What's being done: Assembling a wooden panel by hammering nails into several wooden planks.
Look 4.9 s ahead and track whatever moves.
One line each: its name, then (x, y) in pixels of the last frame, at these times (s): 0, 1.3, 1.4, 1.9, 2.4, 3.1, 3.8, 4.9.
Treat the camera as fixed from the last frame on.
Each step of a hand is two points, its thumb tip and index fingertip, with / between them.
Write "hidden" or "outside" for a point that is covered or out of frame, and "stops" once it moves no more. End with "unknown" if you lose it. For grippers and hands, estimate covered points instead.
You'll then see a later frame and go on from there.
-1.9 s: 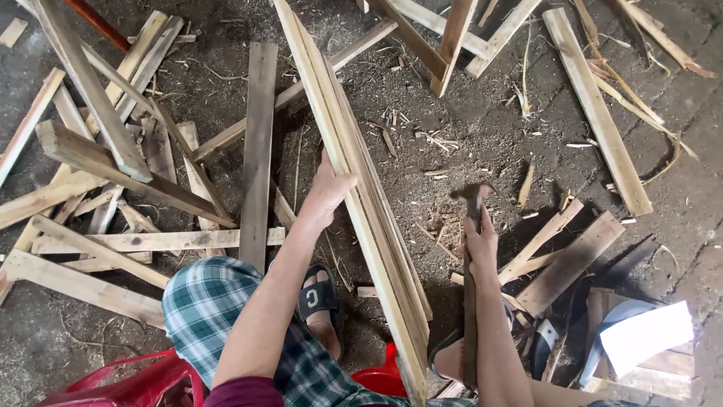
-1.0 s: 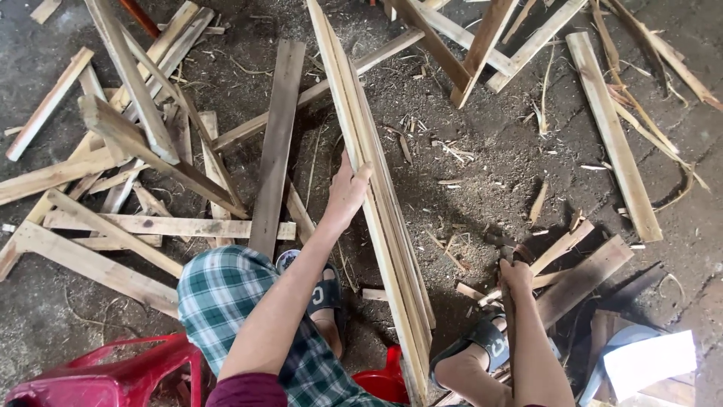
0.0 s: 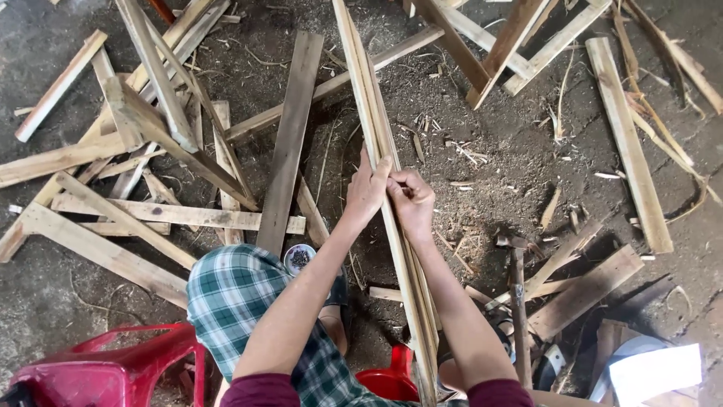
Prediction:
wooden plank panel: (392, 201) (405, 207) (404, 207) (401, 203) (407, 199) (418, 203) (414, 205) (389, 202)
claw hammer: (519, 303) (519, 303) (519, 303) (519, 303) (514, 298) (544, 234) (518, 242) (528, 258)
left hand: (389, 154)/(365, 141) (411, 147)/(387, 131) (410, 143)/(385, 131) (398, 144)/(379, 133) (406, 142)/(383, 134) (415, 139)/(397, 129) (411, 137)/(391, 128) (377, 152)/(365, 149)
right hand: (385, 181)/(387, 175) (416, 196)/(397, 182) (418, 194)/(399, 181) (496, 243)/(519, 237) (495, 274)/(505, 269) (461, 203)/(467, 185) (444, 203)/(455, 189) (496, 220)/(511, 220)

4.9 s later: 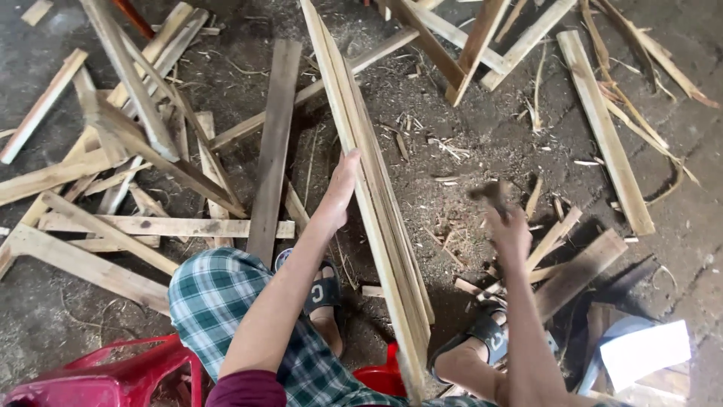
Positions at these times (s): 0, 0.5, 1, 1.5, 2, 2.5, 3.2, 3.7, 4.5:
wooden plank panel: (373, 199) (364, 202) (366, 200) (358, 202) (364, 197) (362, 158) (383, 153) (393, 151) (390, 150)
claw hammer: (507, 243) (524, 288) (526, 295) (526, 295) (526, 295) (526, 295) (526, 295) (526, 282) (547, 291)
left hand: (357, 151)/(347, 150) (347, 175)/(340, 161) (353, 179)/(346, 163) (336, 194)/(334, 165) (356, 224)/(345, 197) (355, 199)/(340, 185) (396, 221)/(382, 223) (388, 220)/(381, 222) (390, 212)/(377, 219)
right hand: (480, 212)/(495, 211) (519, 251)/(518, 258) (440, 280)/(437, 301) (428, 300)/(426, 324) (471, 293)/(471, 310) (521, 190)/(525, 200) (496, 181)/(509, 173) (546, 260)/(550, 259) (536, 285)/(552, 287)

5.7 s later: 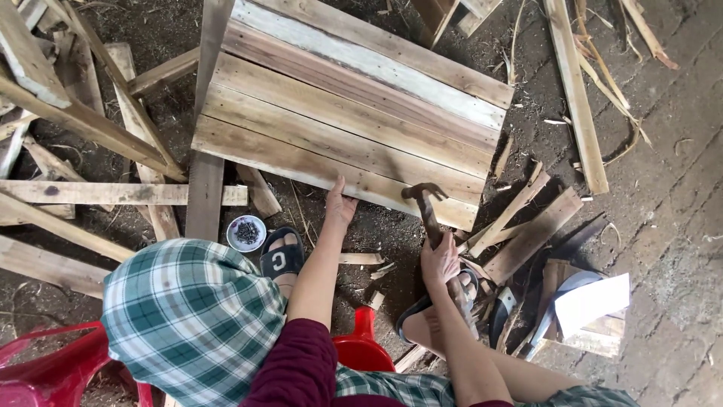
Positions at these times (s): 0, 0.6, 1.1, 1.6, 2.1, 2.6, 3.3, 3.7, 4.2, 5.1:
wooden plank panel: (356, 113) (351, 113) (358, 121) (361, 120) (359, 126) (392, 139) (390, 134) (385, 125) stops
claw hammer: (441, 251) (436, 246) (448, 231) (458, 250) (463, 253) (495, 263) (482, 246) (478, 229) (455, 229) (443, 221)
left hand: (342, 175)/(342, 178) (339, 177)/(337, 178) (353, 190)/(351, 192) (326, 188)/(331, 188) (313, 185)/(308, 179) (352, 200)/(342, 190) (335, 184)/(329, 183) (357, 195)/(358, 192) (365, 206)/(385, 181) (361, 211)/(367, 166)
right hand: (427, 241)/(440, 237) (413, 231)/(427, 230) (429, 216)/(440, 219) (438, 221)/(444, 224) (452, 217)/(453, 222) (481, 219)/(486, 224) (469, 211)/(476, 218) (453, 218)/(459, 218) (418, 204)/(428, 213) (408, 199)/(415, 202)

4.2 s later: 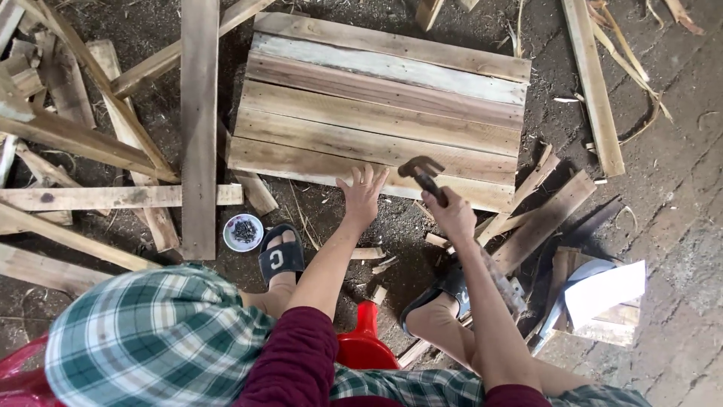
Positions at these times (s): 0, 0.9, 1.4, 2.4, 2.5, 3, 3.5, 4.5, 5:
claw hammer: (458, 223) (446, 217) (443, 200) (440, 217) (440, 216) (455, 211) (418, 255) (411, 272) (413, 264)
left hand: (366, 198)/(386, 171) (362, 203)/(366, 156) (362, 203)/(367, 153) (357, 206)/(367, 155) (359, 207)/(368, 156) (374, 206)/(389, 171) (351, 206)/(348, 179) (267, 158)/(238, 147) (349, 182)/(348, 190)
right hand: (420, 195)/(432, 203) (410, 189)/(418, 192) (413, 181)/(423, 184) (402, 191)/(414, 195) (407, 186)/(415, 192) (448, 176)/(441, 187) (427, 207)/(429, 218) (431, 239)/(431, 246) (435, 242)/(444, 247)

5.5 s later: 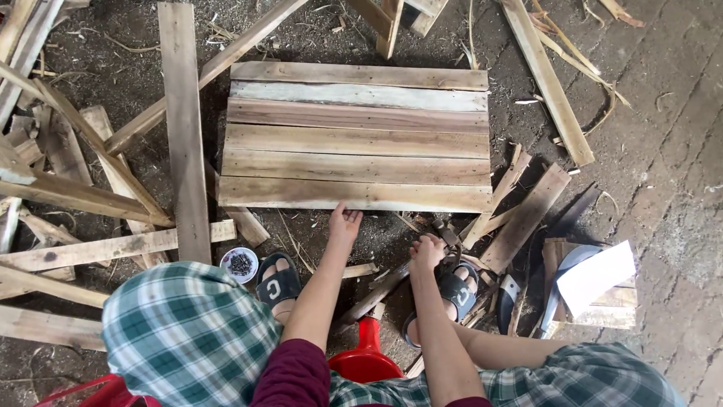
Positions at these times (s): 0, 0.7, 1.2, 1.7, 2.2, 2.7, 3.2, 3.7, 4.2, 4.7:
wooden plank panel: (357, 136) (357, 136) (357, 136) (364, 136) (366, 124) (365, 123) (367, 133) stops
left hand: (344, 198)/(344, 205) (346, 203)/(351, 207) (307, 208)/(311, 210) (342, 201)/(344, 205) (341, 174)/(351, 177) (354, 167)/(362, 169) (349, 190)/(353, 193) (361, 203)/(351, 175) (359, 212)/(347, 180) (357, 216)/(348, 180)
right hand: (421, 238)/(429, 235) (387, 221)/(386, 219) (407, 203)/(404, 210) (412, 197)/(405, 204) (430, 180)/(422, 189) (432, 178)/(424, 186) (424, 195)/(415, 199) (414, 205)/(411, 206) (397, 208)/(388, 175) (396, 206)/(388, 179)

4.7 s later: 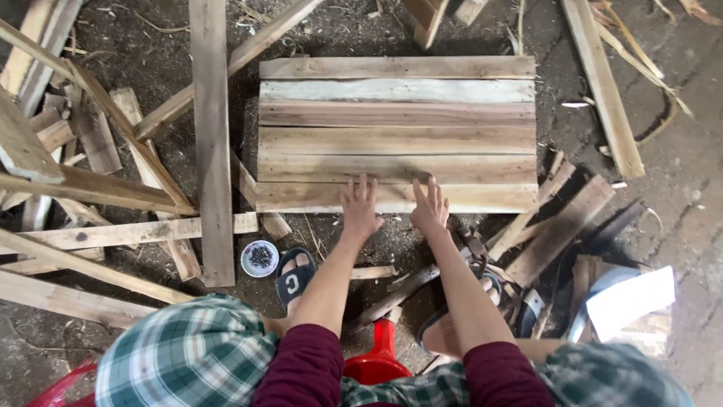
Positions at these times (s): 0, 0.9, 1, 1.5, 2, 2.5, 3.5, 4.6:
claw hammer: (423, 277) (424, 277) (426, 274) (430, 275) (429, 274) (429, 283) (467, 243) (462, 247)
left hand: (382, 222)/(375, 183) (390, 228)/(390, 202) (397, 223)/(402, 195) (392, 216)/(408, 191) (385, 220)/(407, 193) (362, 237)/(371, 205) (340, 225)/(342, 182) (338, 215)/(342, 182)
right hand: (423, 213)/(417, 183) (438, 259)/(452, 268) (437, 260)/(451, 269) (435, 261)/(450, 269) (434, 261)/(450, 267) (436, 262)/(449, 260) (426, 207)/(436, 203) (419, 224)/(429, 222)

